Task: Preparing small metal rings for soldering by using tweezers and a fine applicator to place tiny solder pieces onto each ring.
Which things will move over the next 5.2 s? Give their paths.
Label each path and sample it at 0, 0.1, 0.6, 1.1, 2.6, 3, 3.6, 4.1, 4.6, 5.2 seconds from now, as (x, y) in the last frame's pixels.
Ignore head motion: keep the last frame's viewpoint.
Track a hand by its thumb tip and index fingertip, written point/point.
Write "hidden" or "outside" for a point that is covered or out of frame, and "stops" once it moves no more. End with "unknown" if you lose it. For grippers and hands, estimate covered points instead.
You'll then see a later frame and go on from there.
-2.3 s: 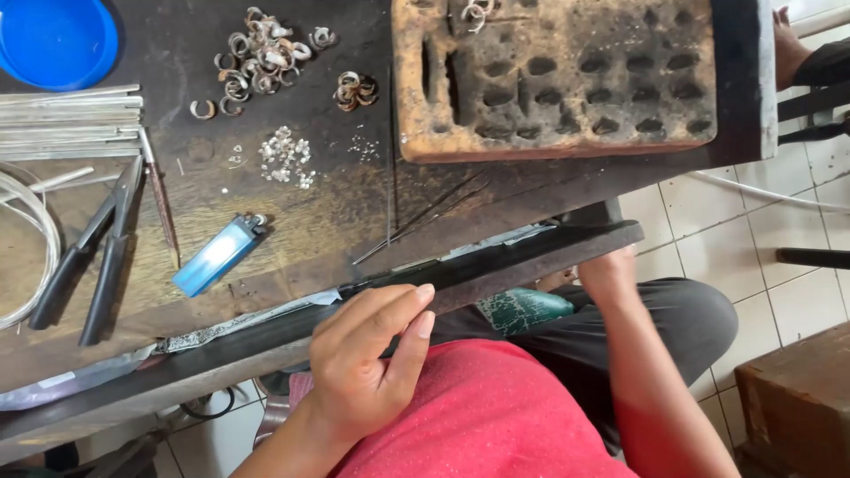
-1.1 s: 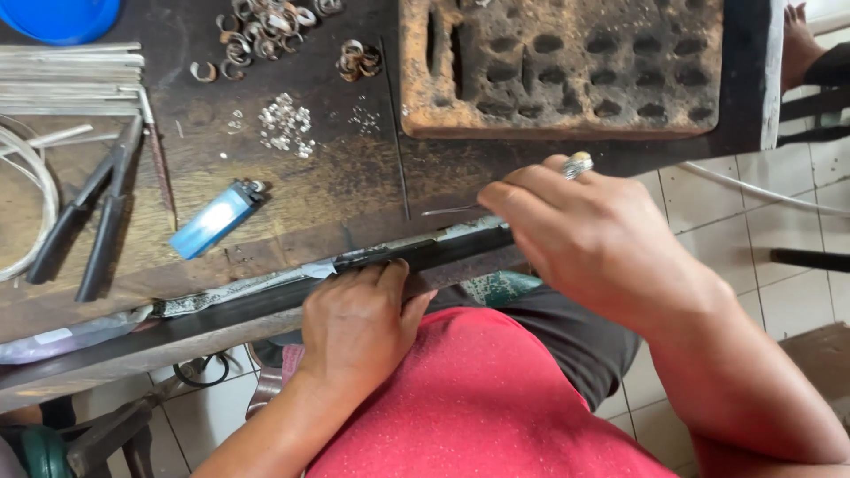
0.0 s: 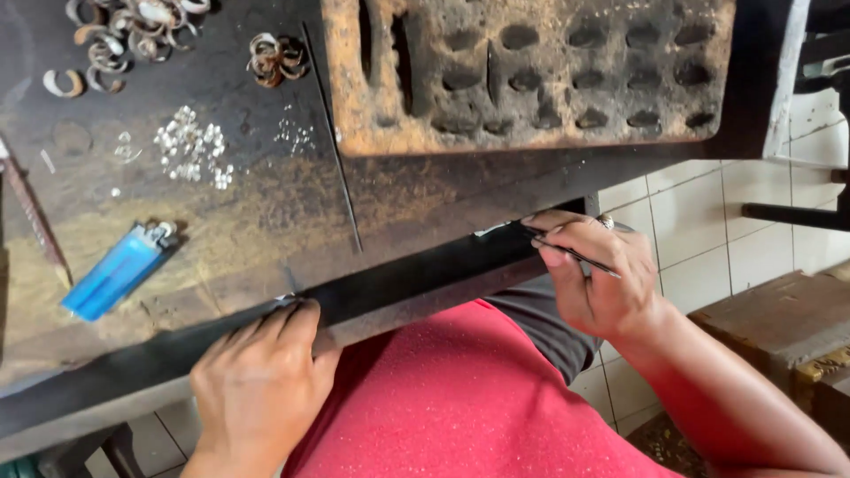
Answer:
metal tweezers: (568, 250) (567, 249) (517, 249) (490, 245) (283, 0) outside (429, 328) (427, 353) (384, 264) outside
dark wooden drawer: (312, 325) (304, 320) (327, 339) (314, 347) (240, 363) (240, 363) (240, 363) (240, 363) (230, 322) (457, 246)
left hand: (321, 335)/(314, 307) (318, 333)/(313, 308) (347, 362)/(333, 334) (430, 354)/(406, 309) (273, 283)/(272, 274) (272, 279)/(271, 266) (271, 369)/(266, 369) (290, 398)/(275, 387) (228, 335)/(220, 316) (373, 284)/(359, 293)
right hand: (554, 251)/(557, 231) (559, 252)/(564, 231) (531, 262)/(521, 247) (511, 249)/(488, 244) (274, 1)/outside outside (472, 349)/(455, 341) (459, 373)/(450, 369) (430, 291)/(413, 287) outside

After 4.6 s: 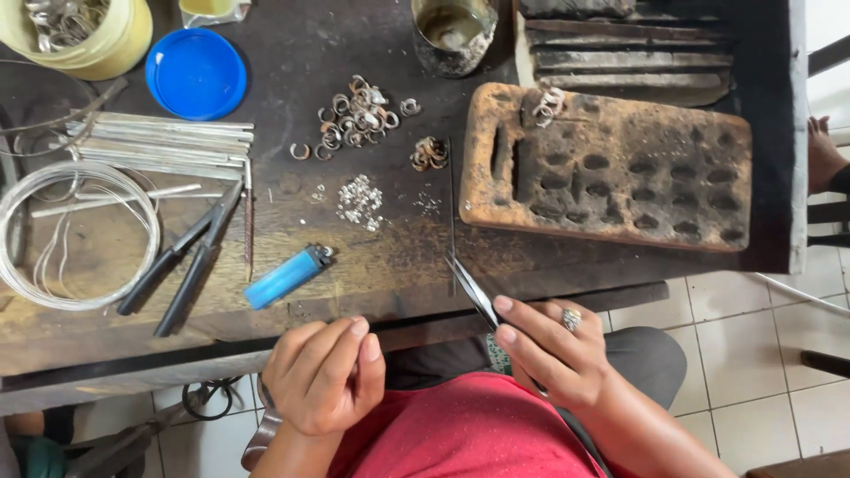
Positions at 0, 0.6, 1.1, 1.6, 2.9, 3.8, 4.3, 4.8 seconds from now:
metal tweezers: (486, 309) (697, 136) (668, 117) (643, 157) (550, 305) (500, 267) (539, 259) (539, 259)
dark wooden drawer: (332, 348) (522, 320) stops
small cluster of silver rings: (547, 106) (547, 106) (559, 111) (527, 127) (443, 143) stops
left hand: (368, 340)/(364, 326) (487, 317)/(470, 325) (476, 306)/(460, 308) (478, 309)/(436, 318) (455, 325)/(415, 321) (250, 149)/(262, 154) (266, 121)/(281, 110) (318, 156)/(294, 151)
right hand: (514, 340)/(506, 332) (688, 117)/(690, 107) (655, 86)/(656, 85) (621, 121)/(617, 120) (553, 311)/(530, 284) (521, 260)/(508, 248) (415, 348)/(413, 332) (393, 351)/(396, 334)

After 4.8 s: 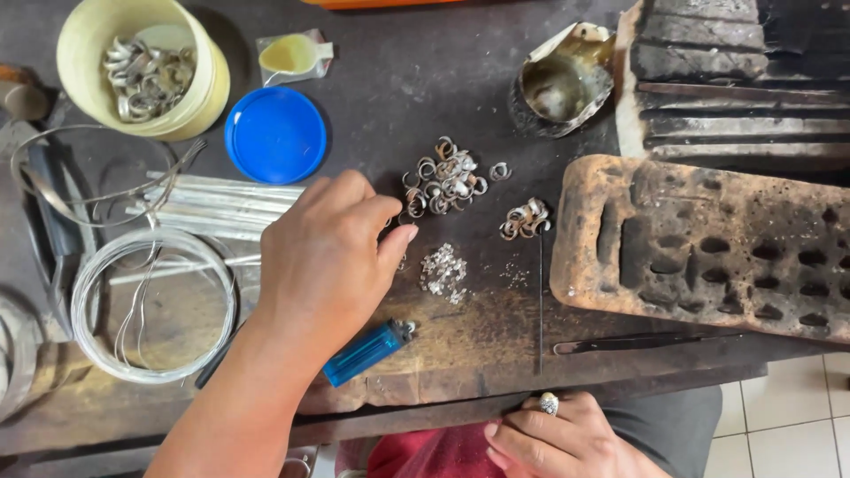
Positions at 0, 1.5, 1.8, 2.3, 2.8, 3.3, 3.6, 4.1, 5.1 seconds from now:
small open metal ring: (402, 219) hidden hidden (593, 375) (627, 393) (597, 377) (574, 375) (531, 379) hidden
thin brown-handled brush: (334, 289) (334, 289) (334, 289) (334, 289) (334, 289) (334, 289) (334, 289) (334, 289) (328, 266)
left hand: (409, 233)/(384, 229) (547, 286)/(532, 289) (583, 380)/(568, 372) (608, 401)/(610, 382) (634, 414)/(629, 380) (611, 405)/(609, 386) (584, 396)/(588, 382) (526, 396)/(532, 384) (472, 429)/(472, 414)
right hand: (487, 444)/(492, 428) (612, 416)/(606, 399) (658, 400)/(625, 363) (646, 395)/(644, 385) (699, 429)/(691, 419) (636, 403)/(630, 397) (610, 398)/(601, 392) (587, 399)/(578, 377) (344, 333)/(352, 352)

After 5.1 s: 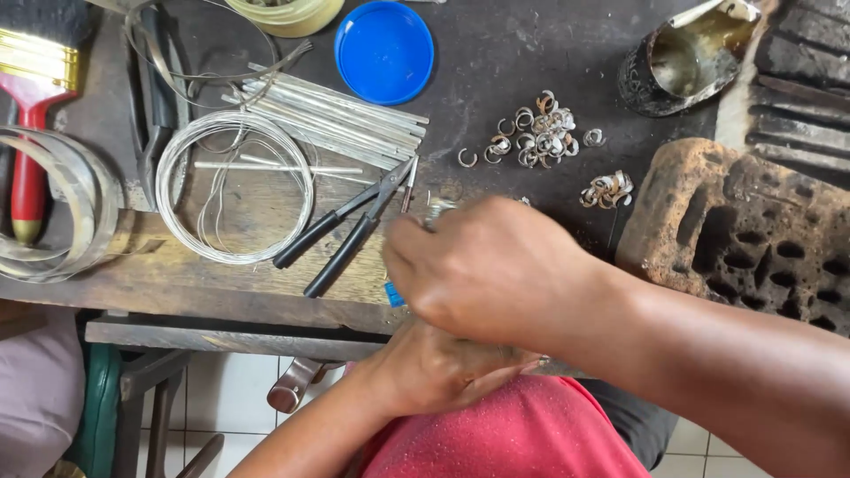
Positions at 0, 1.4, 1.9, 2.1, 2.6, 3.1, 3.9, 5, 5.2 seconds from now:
small open metal ring: hidden (596, 334) (610, 322) (606, 316) (605, 321) stops
thin brown-handled brush: (408, 193) (768, 34) outside outside (785, 390) (700, 361) (698, 356) (682, 377) (683, 379)
left hand: (524, 368)/(531, 353) (592, 337)/(597, 323) (605, 327)/(604, 321) (597, 320)/(604, 315) (597, 326)/(604, 318) (601, 327)/(604, 318) (599, 327)/(603, 316) (594, 318)/(600, 314) (592, 318)/(602, 315)
right hand: (427, 253)/(430, 273) (779, 20)/(772, 9) outside outside (834, 415)/(824, 396) (724, 383)/(733, 367) (722, 374)/(733, 363) (710, 392)/(707, 388) (709, 393)/(703, 389)

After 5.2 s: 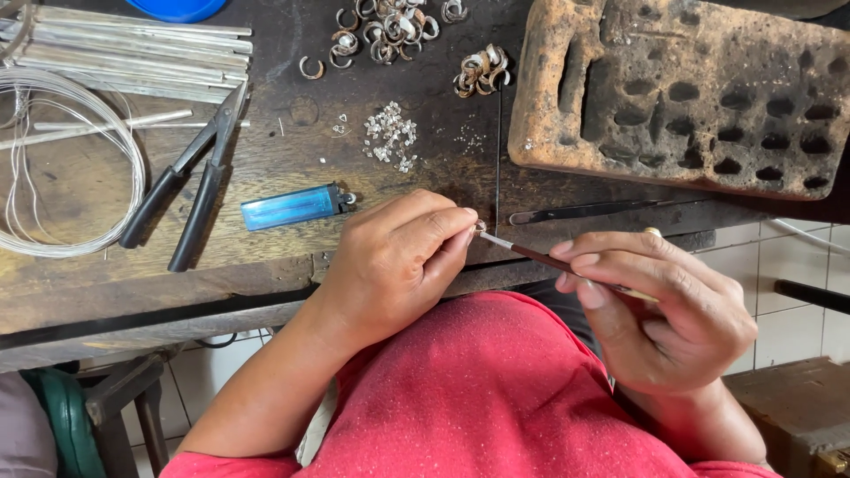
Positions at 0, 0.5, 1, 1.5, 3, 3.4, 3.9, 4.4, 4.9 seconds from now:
metal tweezers: (587, 211) (587, 211) (587, 211) (587, 211) (587, 211) (587, 211) (587, 211) (587, 211) (634, 299)
small open metal ring: (479, 227) (488, 227) (481, 232) (477, 222) (479, 225) (427, 224) (424, 239) (448, 259) (416, 255)
thin brown-handled brush: (568, 267) (745, 70) outside outside (584, 245) (724, 274) (666, 299) (613, 232) (699, 243)
left hand: (467, 225)/(475, 219) (476, 230)/(480, 223) (474, 232)/(477, 225) (468, 223)/(469, 218) (468, 227)/(473, 217) (419, 230)/(419, 223) (413, 236)/(417, 238) (441, 256)/(449, 254) (407, 259)/(415, 252)
right hand: (583, 274)/(580, 271) (807, 91)/(828, 77) outside outside (590, 251)/(599, 240) (738, 287)/(744, 259) (664, 289)/(630, 280) (592, 240)/(585, 231) (606, 269)/(622, 251)

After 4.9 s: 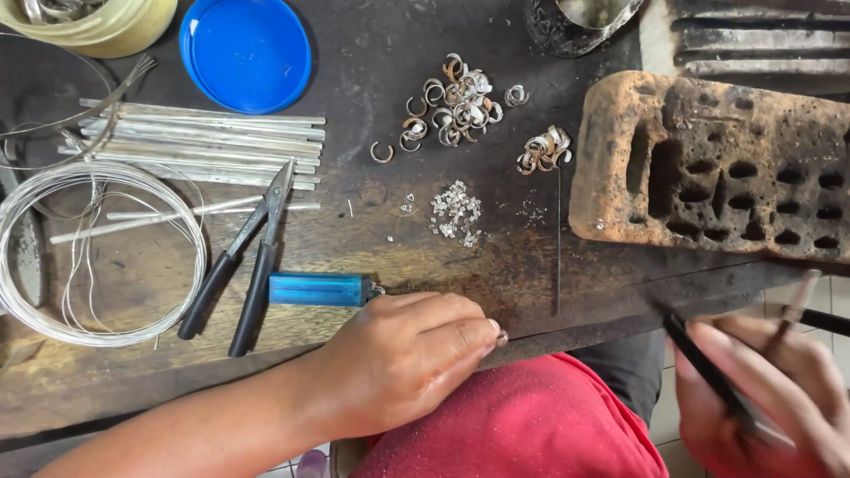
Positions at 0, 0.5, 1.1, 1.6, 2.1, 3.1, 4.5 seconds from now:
metal tweezers: (717, 374) (578, 330) (623, 336) (546, 288) (546, 284) (634, 319) (603, 276)
small open metal ring: (501, 339) (499, 348) (498, 331) (491, 340) (492, 338) (504, 324) (516, 294)
thin brown-handled brush: (786, 323) (602, 302) (648, 302) (570, 261) (568, 258) (660, 296) (634, 259)
left hand: (492, 344)/(499, 335) (490, 348)/(492, 347) (484, 333)/(495, 325) (484, 340)/(485, 333) (480, 340)/(486, 334) (490, 330)/(500, 322) (505, 300)/(512, 293)
right hand: (682, 342)/(704, 328) (550, 319)/(559, 302) (588, 312)/(602, 302) (528, 269)/(527, 259) (523, 268)/(526, 253) (606, 304)/(620, 291) (587, 261)/(593, 251)

